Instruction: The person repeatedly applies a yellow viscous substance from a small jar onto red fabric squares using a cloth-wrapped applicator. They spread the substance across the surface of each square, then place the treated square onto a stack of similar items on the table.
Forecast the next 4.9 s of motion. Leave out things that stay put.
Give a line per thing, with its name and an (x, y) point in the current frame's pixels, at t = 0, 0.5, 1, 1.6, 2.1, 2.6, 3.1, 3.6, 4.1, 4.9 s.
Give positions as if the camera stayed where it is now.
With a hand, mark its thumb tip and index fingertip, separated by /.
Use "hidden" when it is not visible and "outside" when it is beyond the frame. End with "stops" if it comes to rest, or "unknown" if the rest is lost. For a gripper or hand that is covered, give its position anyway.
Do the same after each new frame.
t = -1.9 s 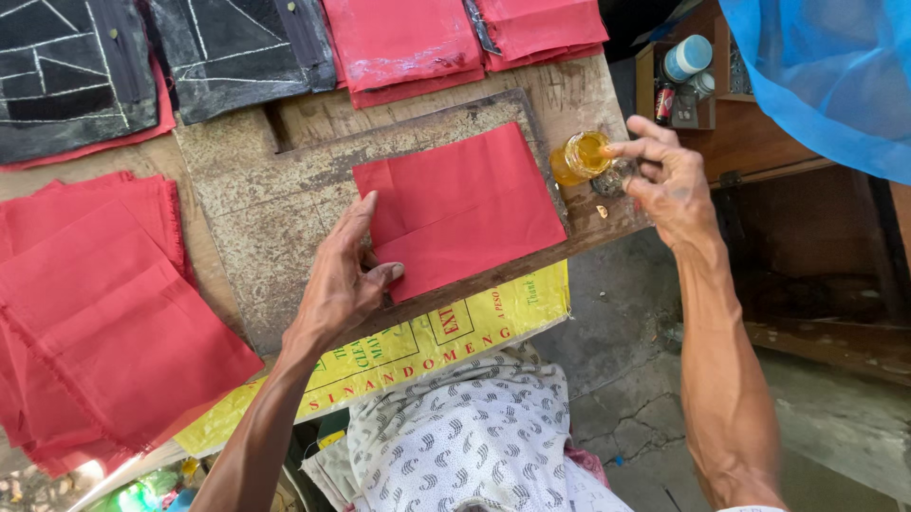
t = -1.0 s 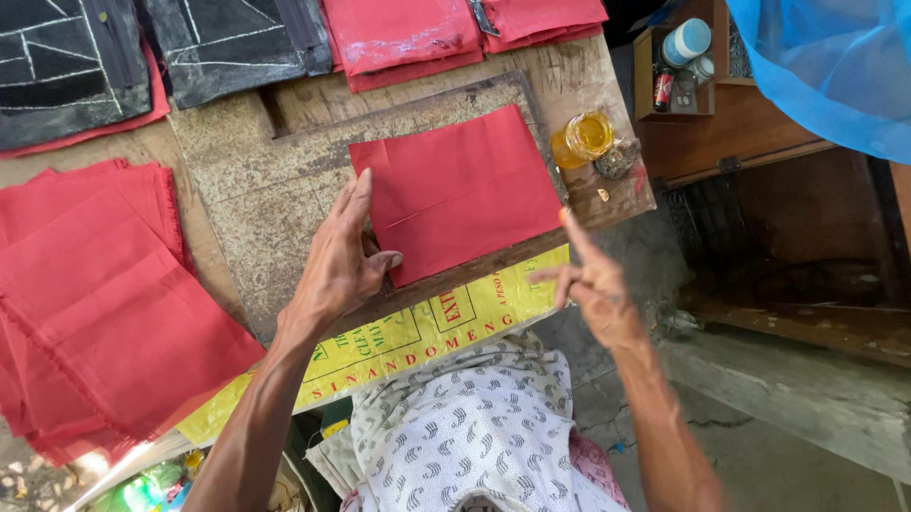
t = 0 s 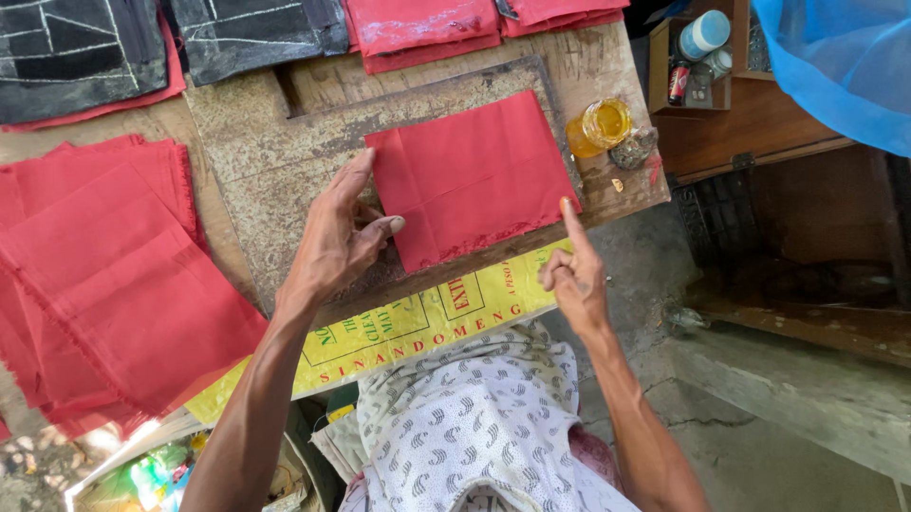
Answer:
red fabric square with folded hem: (474, 181) (474, 181) (483, 191) (481, 184) (505, 137) (468, 142) (480, 142) stops
left hand: (397, 222)/(371, 150) (400, 218)/(368, 145) (430, 158)/(424, 150) (438, 149)/(462, 148) (509, 187)/(545, 73) (460, 198)/(419, 119) (461, 217)/(429, 121) (456, 225)/(425, 127) (453, 221)/(426, 125) (450, 220)/(429, 118)
right hand: (549, 266)/(565, 203) (454, 314)/(410, 265) (568, 272)/(549, 213) (471, 308)/(434, 240) (579, 240)/(607, 186) (585, 197)/(603, 164) (556, 207)/(624, 155) (634, 167)/(616, 127) (627, 148)/(599, 123) (558, 276)/(555, 210)

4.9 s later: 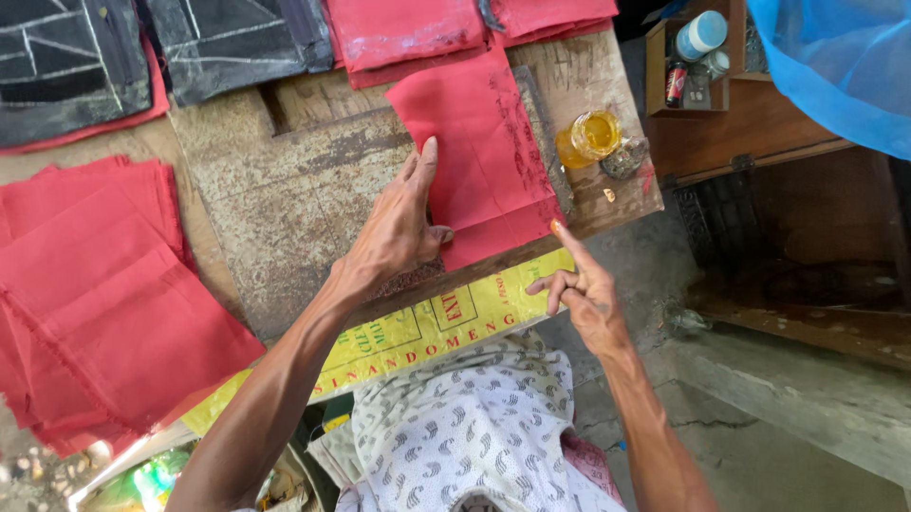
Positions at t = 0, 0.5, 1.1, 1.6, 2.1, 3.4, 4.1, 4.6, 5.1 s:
red fabric square with folded hem: (480, 159) (480, 159) (480, 159) (480, 159) (490, 169) (485, 113) (428, 182) (469, 189) (467, 194)
left hand: (447, 237)/(426, 135) (450, 231)/(425, 134) (448, 210)/(415, 126) (452, 128)/(365, 53) (444, 109)/(450, 56) (479, 138)/(431, 33) (375, 235)/(355, 173) (415, 259)/(384, 168) (412, 266)/(389, 176)
right hand: (557, 292)/(555, 225) (484, 321)/(466, 260) (537, 276)/(552, 214) (503, 314)/(463, 261) (584, 294)/(565, 229) (560, 276)/(531, 221) (539, 202)/(582, 167) (569, 221)/(631, 182) (633, 185)/(612, 145)

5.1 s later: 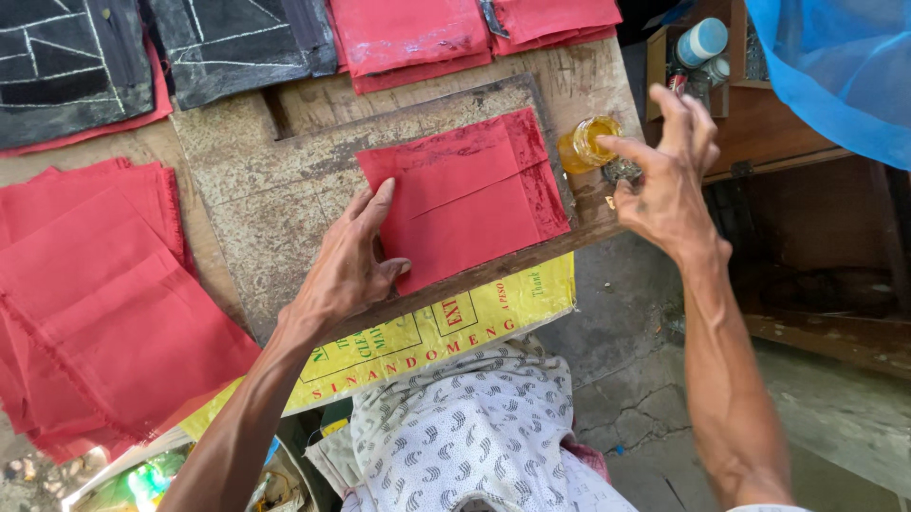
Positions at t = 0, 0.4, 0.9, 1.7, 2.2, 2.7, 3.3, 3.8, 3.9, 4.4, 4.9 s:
red fabric square with folded hem: (465, 199) (465, 199) (465, 199) (465, 199) (465, 199) (465, 199) (469, 203) (481, 185) (499, 147) (509, 154) (466, 170)
left hand: (408, 269)/(385, 178) (408, 266)/(386, 177) (407, 264)/(384, 175) (405, 261)/(378, 160) (392, 229)/(371, 154) (409, 194)/(355, 103) (432, 165)/(450, 159) (460, 201)/(502, 145) (490, 202)/(533, 89) (476, 212)/(436, 100) (442, 231)/(402, 135)
right hand: (629, 187)/(608, 147) (623, 184)/(599, 156) (646, 190)/(613, 175) (517, 305)/(517, 227) (538, 281)/(545, 209) (465, 312)/(426, 272) (572, 290)/(546, 225) (653, 174)/(615, 148) (643, 164)/(607, 155) (613, 169)/(600, 145) (659, 168)/(643, 156)

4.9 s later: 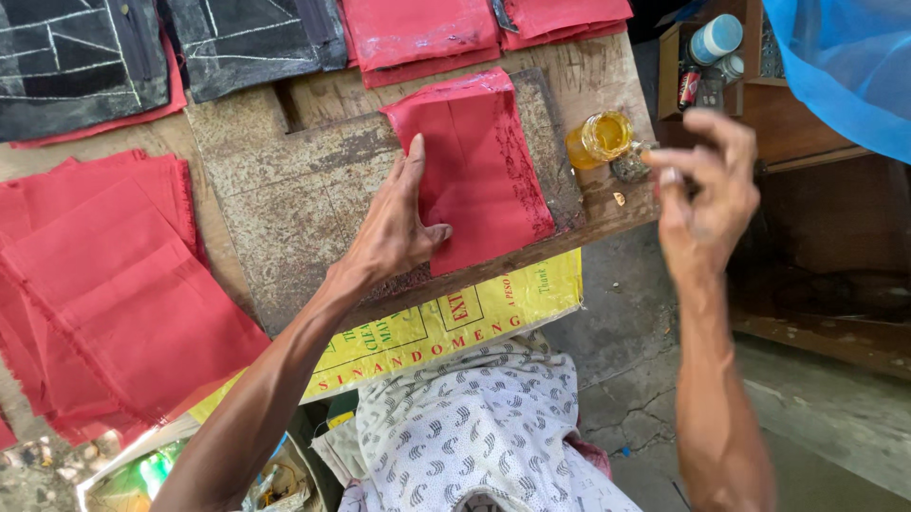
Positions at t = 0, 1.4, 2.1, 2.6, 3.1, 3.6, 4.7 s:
red fabric square with folded hem: (473, 174) (473, 174) (477, 185) (430, 180) (247, 15) outside outside
left hand: (447, 235)/(409, 139) (454, 130)/(356, 49) (445, 117)/(383, 29) (341, 176)/(256, 20) outside outside (43, 90)/(45, 94)
right hand: (668, 174)/(651, 161) (497, 325)/(449, 266) (486, 348)/(432, 284) (535, 63)/(439, 55) outside outside outside

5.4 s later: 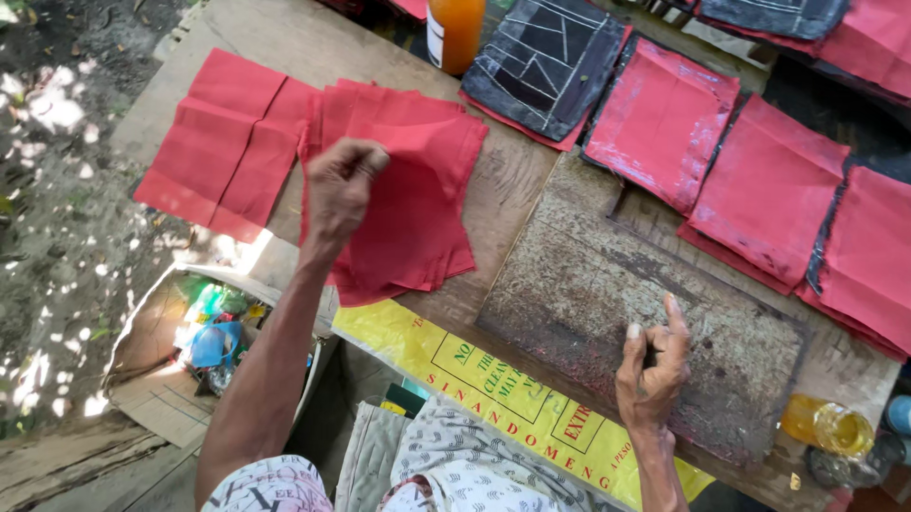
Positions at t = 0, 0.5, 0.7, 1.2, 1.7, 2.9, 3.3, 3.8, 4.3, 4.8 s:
creased red fabric square: (410, 185) (90, 121) (215, 179) (199, 175) (199, 175) (199, 175) (233, 164) (222, 118) (232, 118) (232, 118)
frayed red fabric square: hidden (400, 194) (400, 194) (415, 190) (348, 94) (272, 157) (270, 163) (275, 101) stops
red fabric panel with dark seam: (225, 142) (225, 142) (225, 142) (225, 142) (225, 142) (225, 142) (210, 84) (142, 122) (190, 48) (190, 48)
smooth red fabric square: hidden hidden hidden hidden (423, 200) (423, 200) (417, 195) (432, 180) (452, 174) (636, 250)
frayed red fabric square: hidden hidden hidden hidden hidden hidden hidden hidden (421, 234) (439, 212)
left hand: (381, 156)/(382, 153) outside/(1, 28) (222, 120)/(231, 128) (426, 221)/(423, 217) (271, 105)/(282, 123) (243, 182)/(247, 179) (225, 147)/(196, 135) (231, 59)/(175, 31) (402, 269)/(410, 230) (413, 279)/(413, 234)
right hand: (636, 329)/(671, 299) (640, 331)/(673, 301) (636, 331)/(666, 301) (637, 327)/(664, 298) (579, 295)/(612, 258) (433, 291)/(438, 230) (433, 288)/(438, 231) (451, 258)/(474, 210) (503, 218)/(526, 180) (694, 343)/(713, 318)

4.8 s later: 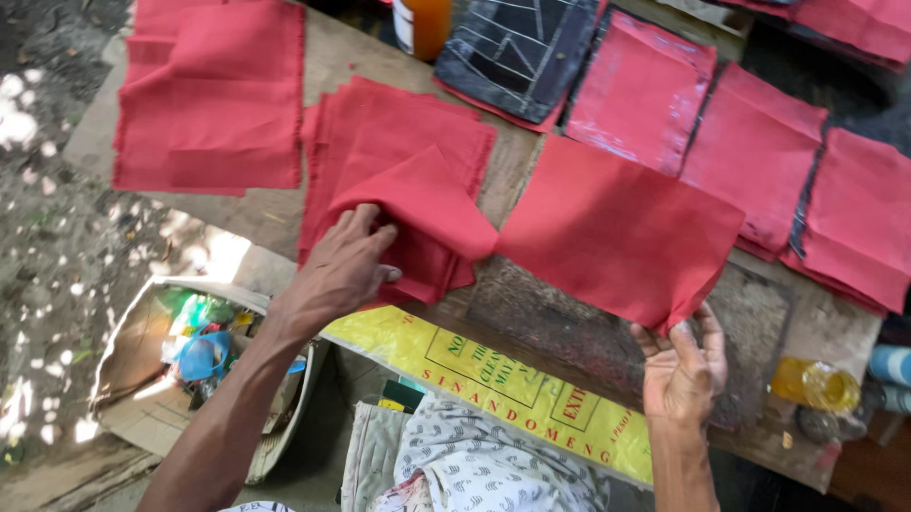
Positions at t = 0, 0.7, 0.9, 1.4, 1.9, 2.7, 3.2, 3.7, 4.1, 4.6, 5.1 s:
smooth red fabric square: (619, 232) (639, 274) (648, 288) (786, 329) (702, 342) (692, 342) stops
frayed red fabric square: (420, 206) (395, 195) stops
left hand: (397, 277)/(393, 231) (535, 352)/(549, 332) (634, 373)/(645, 338) (678, 321)/(708, 255) (617, 352)/(641, 292) (612, 349)/(644, 297) (614, 349)/(644, 297) (619, 337)/(652, 291) (612, 343)/(649, 281) (618, 341)/(660, 278) (619, 320)/(651, 277)
right hand: (681, 321)/(699, 295) (710, 362)/(764, 347) (728, 379)/(795, 364) (888, 457)/outside (768, 428)/(875, 433) (835, 445)/(845, 403) (840, 433)/(840, 402) (856, 452)/(858, 419) (736, 484)/(771, 428) (680, 472)/(730, 421) (674, 443)/(722, 401)

